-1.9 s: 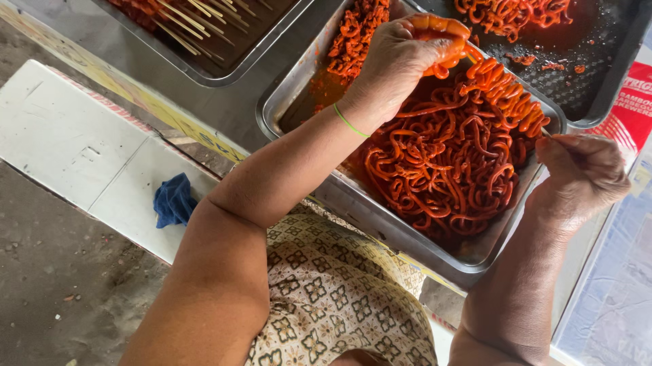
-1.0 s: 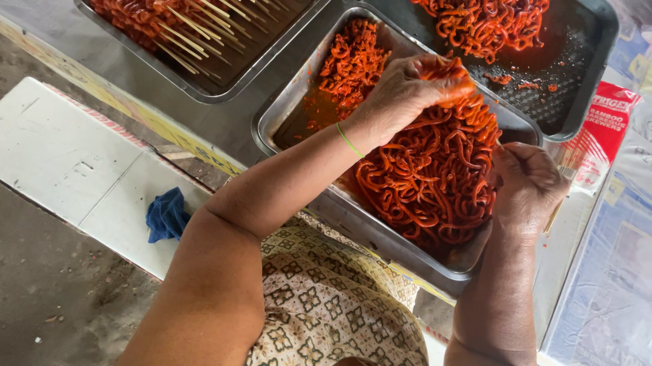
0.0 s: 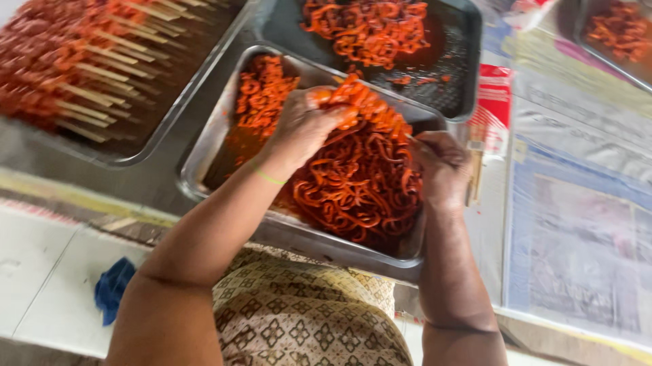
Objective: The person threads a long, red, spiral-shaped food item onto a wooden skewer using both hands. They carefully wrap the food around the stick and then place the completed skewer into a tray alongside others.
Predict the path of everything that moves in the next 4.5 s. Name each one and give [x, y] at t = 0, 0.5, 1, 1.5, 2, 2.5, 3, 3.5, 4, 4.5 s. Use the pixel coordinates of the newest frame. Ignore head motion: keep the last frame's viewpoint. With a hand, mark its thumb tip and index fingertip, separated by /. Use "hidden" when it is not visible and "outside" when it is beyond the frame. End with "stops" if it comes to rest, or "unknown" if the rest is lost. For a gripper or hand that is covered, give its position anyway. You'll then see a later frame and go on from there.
bamboo skewer loaded with red intestine: [372, 107] [366, 113] [376, 109] [378, 113] [375, 113] [384, 113] [383, 116] [382, 117] [394, 107] [380, 119]
left hand: [350, 110]/[356, 104] [337, 114]/[341, 114] [352, 114]/[363, 102] [359, 107]/[365, 100] [348, 110]/[341, 128] [331, 146]/[340, 97] [331, 134]/[335, 106] [344, 138]/[341, 140] [282, 68]/[281, 72] [354, 114]/[356, 92]

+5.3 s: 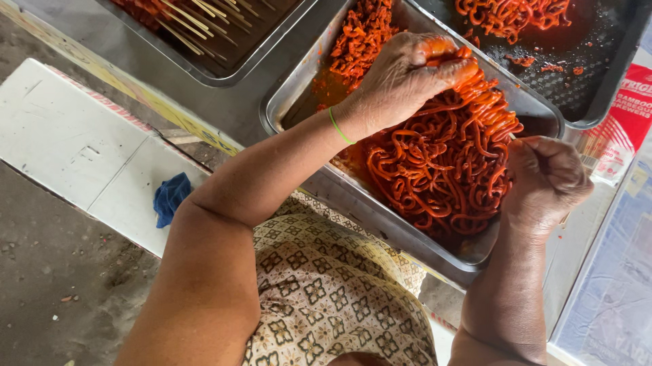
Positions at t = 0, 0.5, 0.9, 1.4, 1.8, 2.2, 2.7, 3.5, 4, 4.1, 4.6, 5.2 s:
bamboo skewer loaded with red intestine: [484, 100] [498, 90] [490, 100] [483, 98] [490, 95] [495, 93] [502, 96] [493, 101] [492, 103] [491, 103] [501, 99] [495, 93]
left hand: [474, 71]/[470, 62] [457, 59]/[468, 50] [434, 55]/[443, 47] [443, 51]/[448, 42] [446, 53]/[456, 41] [459, 59]/[469, 41] [454, 65]/[464, 48] [450, 61]/[460, 54] [453, 70]/[464, 58] [455, 73]/[465, 59] [466, 81]/[478, 45] [469, 75]/[482, 50]
right hand: [519, 147]/[525, 148] [529, 143]/[530, 142] [527, 146]/[533, 144] [522, 151]/[530, 149] [528, 149]/[536, 147] [525, 144]/[535, 143] [530, 143]/[537, 141] [536, 151]/[552, 151] [535, 151]/[547, 152] [533, 151]/[545, 152] [534, 146]/[546, 152] [517, 143]/[514, 147]

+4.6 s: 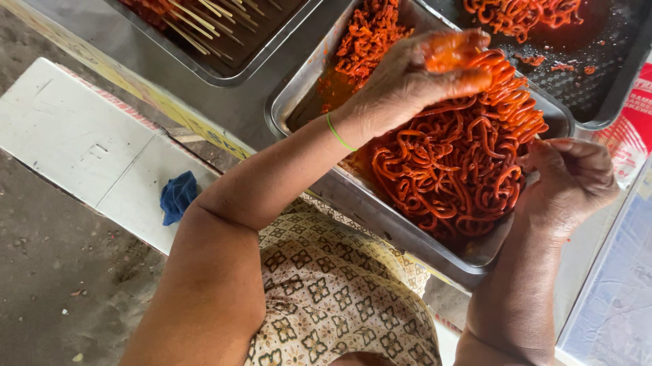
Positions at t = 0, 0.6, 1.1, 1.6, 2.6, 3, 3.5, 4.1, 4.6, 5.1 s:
bamboo skewer loaded with red intestine: [509, 97] [503, 91] [494, 90] [498, 88] [490, 91] [489, 81] [485, 89] [436, 20] outside outside
left hand: [474, 78]/[487, 41] [477, 72]/[491, 47] [473, 51]/[481, 51] [485, 75]/[500, 54] [478, 57]/[485, 51] [448, 32]/[476, 42] [470, 67]/[474, 51] [327, 99]/[324, 64] outside outside
right hand: [542, 144]/[554, 151] [525, 142]/[522, 145] [520, 142]/[519, 148] [521, 142]/[522, 144] [517, 140]/[514, 143] [527, 144]/[532, 145] [531, 158]/[537, 157] [492, 106]/[487, 109] outside outside

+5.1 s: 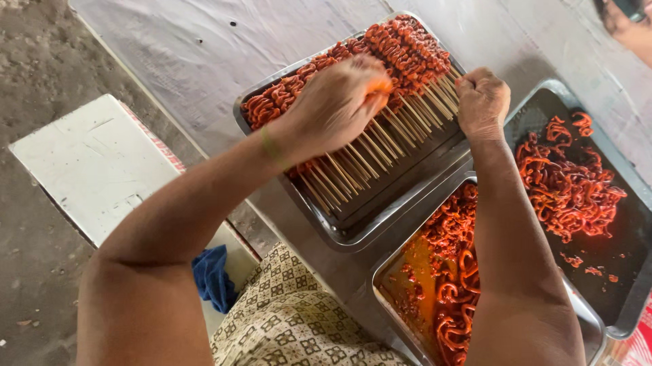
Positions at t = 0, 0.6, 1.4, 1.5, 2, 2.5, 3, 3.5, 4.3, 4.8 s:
red marinated intestine strand: hidden hidden hidden hidden hidden hidden [589, 267] [599, 331] [519, 296] [468, 285]
left hand: [380, 95]/[376, 99] [422, 61]/[423, 36] [440, 72]/[450, 41] [451, 92]/[461, 62] [498, 214]/[504, 215] [503, 249]/[500, 239] [577, 272]/[576, 264] [615, 330]/[624, 328] [507, 290]/[518, 294] [453, 279]/[455, 284]
right hand: [460, 80]/[463, 82] [445, 80]/[448, 81] [495, 132]/[499, 126] [510, 150]/[513, 147] [616, 356]/[619, 354] outside outside outside outside outside

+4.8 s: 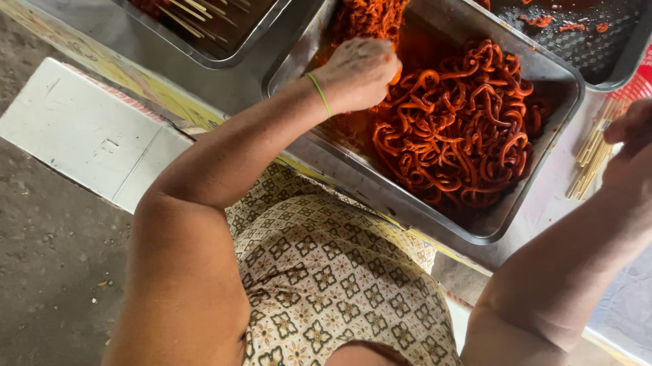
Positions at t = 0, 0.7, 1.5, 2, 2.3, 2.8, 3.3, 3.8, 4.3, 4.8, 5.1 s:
thin bamboo skewer: hidden [595, 12] [527, 34] [519, 39] [519, 41] [512, 40] [518, 37] [515, 46] [519, 44] [541, 49] [536, 60]
red marinated intestine strand: [394, 73] [473, 14] outside outside outside outside outside outside [500, 22] [520, 7] [512, 9]
left hand: [376, 74]/[381, 79] outside outside outside outside outside outside outside [508, 3]/outside outside outside
right hand: outside/[646, 124] [573, 97]/[580, 89] [543, 99]/[541, 95] [540, 99]/[534, 99] [538, 99]/[535, 99] [539, 99]/[530, 95] [541, 102]/[537, 95] [538, 106]/[532, 99] [536, 101]/[530, 103] [556, 107]/[560, 100] [556, 110]/[563, 103]

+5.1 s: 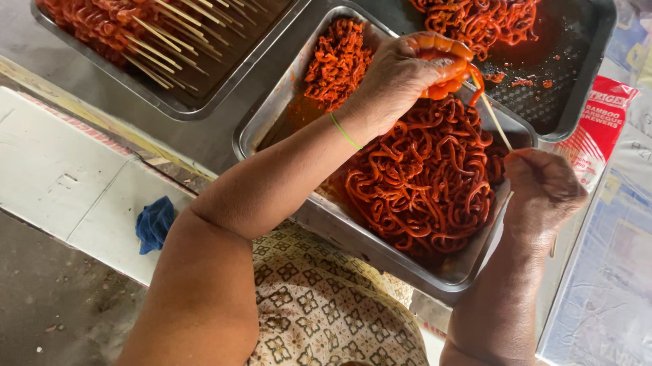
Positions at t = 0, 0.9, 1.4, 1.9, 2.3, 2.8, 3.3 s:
thin bamboo skewer: [494, 117] [481, 110] [496, 113] [495, 123] [488, 120] [487, 113] [475, 102]
red marinated intestine strand: [471, 77] [466, 88] [474, 85] [472, 93] [472, 87] [476, 84] [487, 143]
left hand: [457, 62]/[465, 55] [463, 80]/[471, 73] [460, 75]/[465, 74] [455, 66]/[463, 60] [462, 73]/[470, 66] [466, 75]/[475, 67] [490, 139]/[492, 133]
right hand: [514, 163]/[519, 157] [501, 160]/[509, 152] [518, 164]/[525, 159] [517, 168]/[525, 163] [504, 163]/[514, 157] [507, 157]/[510, 153] [499, 160]/[500, 160]

